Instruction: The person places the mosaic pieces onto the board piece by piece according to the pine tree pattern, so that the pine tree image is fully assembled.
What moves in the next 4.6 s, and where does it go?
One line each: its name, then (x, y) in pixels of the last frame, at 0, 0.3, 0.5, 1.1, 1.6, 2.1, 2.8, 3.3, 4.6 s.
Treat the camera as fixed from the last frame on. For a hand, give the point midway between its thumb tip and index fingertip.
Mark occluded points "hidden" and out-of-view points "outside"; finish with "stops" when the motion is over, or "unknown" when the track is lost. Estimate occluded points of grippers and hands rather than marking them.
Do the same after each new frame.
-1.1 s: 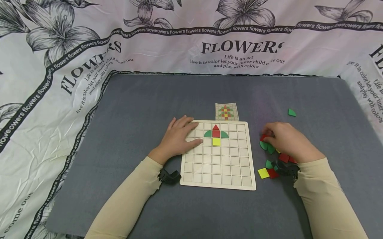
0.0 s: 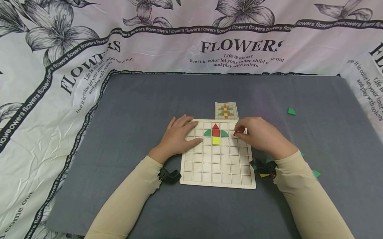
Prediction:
red square tile: (237, 133) (230, 133) (225, 134) (213, 136) (206, 139) stops
right hand: (238, 135) (231, 136) (226, 137) (215, 138) (209, 138) (208, 138) (209, 142) (210, 143) (247, 136)

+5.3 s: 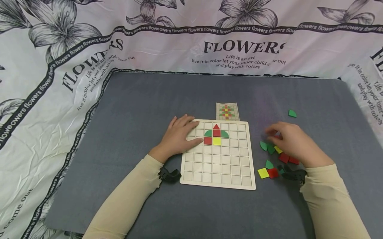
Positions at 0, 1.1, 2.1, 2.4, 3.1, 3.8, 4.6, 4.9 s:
red square tile: (279, 138) (278, 139) (257, 133) (248, 133) (233, 136) (225, 141) stops
right hand: (269, 136) (277, 140) (258, 132) (250, 132) (235, 136) (227, 141) stops

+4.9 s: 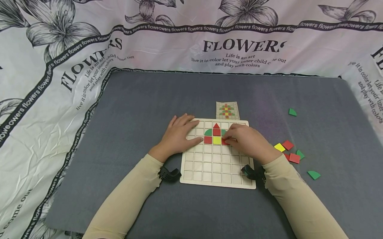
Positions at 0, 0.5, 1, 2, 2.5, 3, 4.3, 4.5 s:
green quarter-circle tile: (269, 164) (269, 164) (269, 164) (269, 164) (268, 163) (267, 162) (249, 145) (245, 143)
right hand: (227, 142) (231, 142) (246, 144) (266, 160) (269, 164) (269, 165) (249, 142) (246, 141)

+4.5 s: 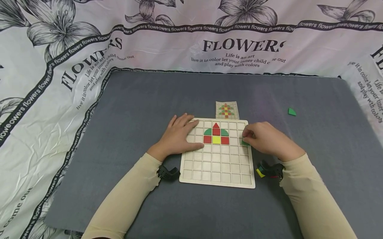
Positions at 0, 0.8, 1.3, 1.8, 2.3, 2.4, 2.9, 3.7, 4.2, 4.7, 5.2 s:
green quarter-circle tile: (245, 143) (234, 142) stops
green quarter-circle tile: (292, 112) (292, 112) (292, 112) (292, 112) (292, 112) (292, 112) (292, 112) (292, 112) (288, 114) (284, 115) (280, 117)
right hand: (246, 141) (234, 139) (233, 140) (234, 141) (241, 136) (241, 135) (258, 121) (289, 109) (289, 113) (291, 117) (284, 116)

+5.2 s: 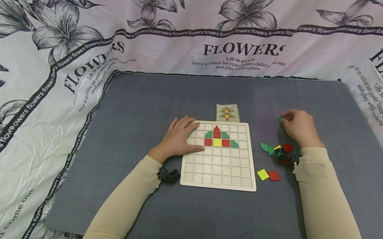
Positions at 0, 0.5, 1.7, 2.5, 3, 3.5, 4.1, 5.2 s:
green quarter-circle tile: (281, 119) (274, 122) (240, 128) (218, 133) (208, 136) (200, 141) stops
right hand: (284, 119) (278, 122) (242, 127) (221, 132) (211, 136) (203, 140) (200, 141) (206, 143)

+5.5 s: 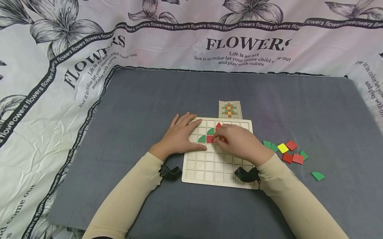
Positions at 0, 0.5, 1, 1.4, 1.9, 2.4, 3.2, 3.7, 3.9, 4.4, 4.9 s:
red square tile: (291, 145) (291, 145) (291, 145) (291, 145) (291, 145) (291, 145) (291, 145) (290, 143) (288, 142) (270, 142) (245, 141)
right hand: (217, 141) (234, 142) (251, 138) (263, 138) (277, 138) (288, 142) (291, 145) (289, 144) (287, 143) (269, 143) (246, 144)

